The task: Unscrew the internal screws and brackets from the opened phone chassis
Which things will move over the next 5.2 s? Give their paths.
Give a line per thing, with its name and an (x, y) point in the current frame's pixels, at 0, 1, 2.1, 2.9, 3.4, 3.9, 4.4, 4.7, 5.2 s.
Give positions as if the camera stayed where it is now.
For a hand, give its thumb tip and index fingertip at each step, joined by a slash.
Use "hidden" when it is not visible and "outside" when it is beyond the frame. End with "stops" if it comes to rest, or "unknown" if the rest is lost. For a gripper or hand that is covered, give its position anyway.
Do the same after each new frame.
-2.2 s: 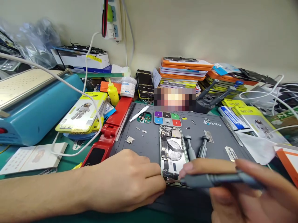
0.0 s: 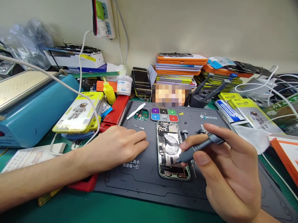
dark gray screwdriver with ringed grip: (198, 148) (194, 144) (191, 155) (185, 155) (185, 156) (177, 163) (177, 167) (185, 167) (178, 160)
left hand: (139, 142)/(144, 144) (138, 137)/(147, 140) (152, 170)/(165, 167) (153, 173)/(160, 171) (151, 171)/(159, 170) (151, 171)/(157, 172) (151, 170)/(156, 172) (152, 172)/(157, 172) (154, 174)/(157, 172)
right hand: (197, 152)/(210, 126) (194, 148)/(203, 121) (187, 159)/(190, 137) (183, 160)/(183, 139) (183, 162)/(183, 143) (176, 168)/(167, 161) (184, 174)/(164, 161) (186, 172)/(166, 151) (182, 166)/(171, 143)

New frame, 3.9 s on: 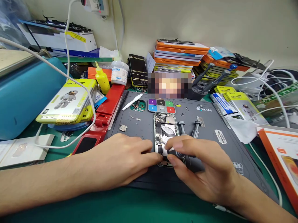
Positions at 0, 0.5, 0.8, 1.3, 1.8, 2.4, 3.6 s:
dark gray screwdriver with ringed grip: (177, 152) (177, 156) (185, 156) (179, 149) (187, 152) (195, 144) (185, 160)
left hand: (149, 161)/(154, 162) (149, 159)/(154, 161) (150, 162)/(154, 161) (152, 164)/(154, 161) (157, 163)/(150, 161) (154, 164)/(148, 165) (154, 163)/(149, 165)
right hand: (174, 157)/(168, 150) (183, 162)/(165, 150) (185, 161)/(167, 140) (180, 155)/(174, 131) (176, 154)/(188, 128) (187, 148)/(192, 131) (179, 161)/(178, 171)

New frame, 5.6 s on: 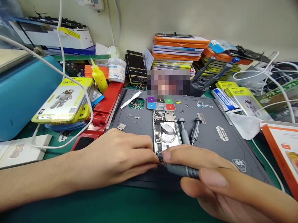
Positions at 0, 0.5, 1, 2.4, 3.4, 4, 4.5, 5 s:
dark gray screwdriver with ringed grip: (187, 172) (200, 126) (211, 145) (210, 153) (221, 149) (238, 139) (232, 140) (230, 143)
left hand: (152, 162)/(154, 164) (153, 165)/(148, 171) (147, 164)/(141, 174) (152, 162)/(146, 169) (176, 153)/(179, 155) (176, 157)/(178, 157) (174, 153)/(177, 156) (182, 162)/(178, 156)
right hand: (179, 173)/(164, 164) (199, 127)/(201, 113) (198, 147)/(202, 135) (209, 156)/(203, 145) (207, 150)/(228, 135) (220, 136)/(253, 119) (213, 138)/(225, 122) (211, 143)/(229, 123)

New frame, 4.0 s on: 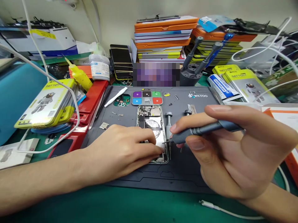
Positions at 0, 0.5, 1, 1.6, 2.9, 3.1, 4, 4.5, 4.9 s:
dark gray screwdriver with ringed grip: (200, 131) (196, 132) (194, 136) (195, 131) (188, 128) (190, 127) (199, 120) (191, 125) (192, 126)
small black phone speaker module: (159, 157) (160, 157) (160, 156) (162, 159) hidden hidden (98, 142) stops
left hand: (155, 153)/(160, 153) (153, 149)/(159, 152) (159, 158)/(160, 152) (163, 167)/(164, 161) (107, 132)/(104, 138) (138, 156)/(130, 157) (158, 175)/(146, 178) (153, 166)/(153, 161) (155, 167)/(153, 158)

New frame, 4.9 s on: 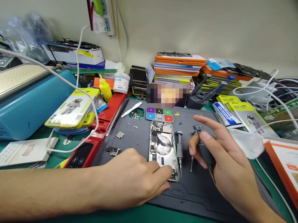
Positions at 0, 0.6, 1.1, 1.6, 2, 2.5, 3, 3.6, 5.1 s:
dark gray screwdriver with ringed grip: (204, 149) (204, 149) (204, 151) (204, 154) (207, 152) (207, 151) (206, 151) (205, 152) (203, 155)
gray screwdriver with silver tip: (193, 155) (193, 155) (193, 155) (193, 155) (193, 155) (193, 155) (193, 155) (193, 155) (195, 149)
small black phone speaker module: (113, 151) (113, 151) (113, 151) (113, 150) (113, 150) (113, 150) (126, 167) (117, 152) hidden
left hand: (168, 184)/(164, 175) (165, 183)/(163, 176) (165, 184)/(163, 174) (161, 182)/(149, 179) (114, 148)/(106, 159) (113, 154)/(115, 146) (127, 173)/(129, 167) (120, 156)/(119, 150) (164, 174)/(146, 180)
right hand: (202, 129)/(193, 117) (201, 130)/(191, 119) (199, 130)/(189, 119) (200, 135)/(188, 122) (205, 132)/(197, 121) (204, 133)/(195, 122) (203, 136)/(193, 123) (205, 138)/(197, 122) (197, 135)/(203, 138)

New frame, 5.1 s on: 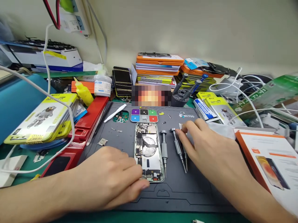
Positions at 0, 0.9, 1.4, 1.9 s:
dark gray screwdriver with ringed grip: (185, 151) (171, 145) (164, 162) (162, 161)
gray screwdriver with silver tip: (178, 146) (159, 138) stops
left hand: (145, 177)/(129, 185) (133, 186)/(125, 196) (124, 175)/(123, 185) (130, 168)/(124, 181)
right hand: (178, 132)/(185, 134) (173, 136)/(168, 135) (159, 171)/(162, 143) (160, 174)/(160, 148)

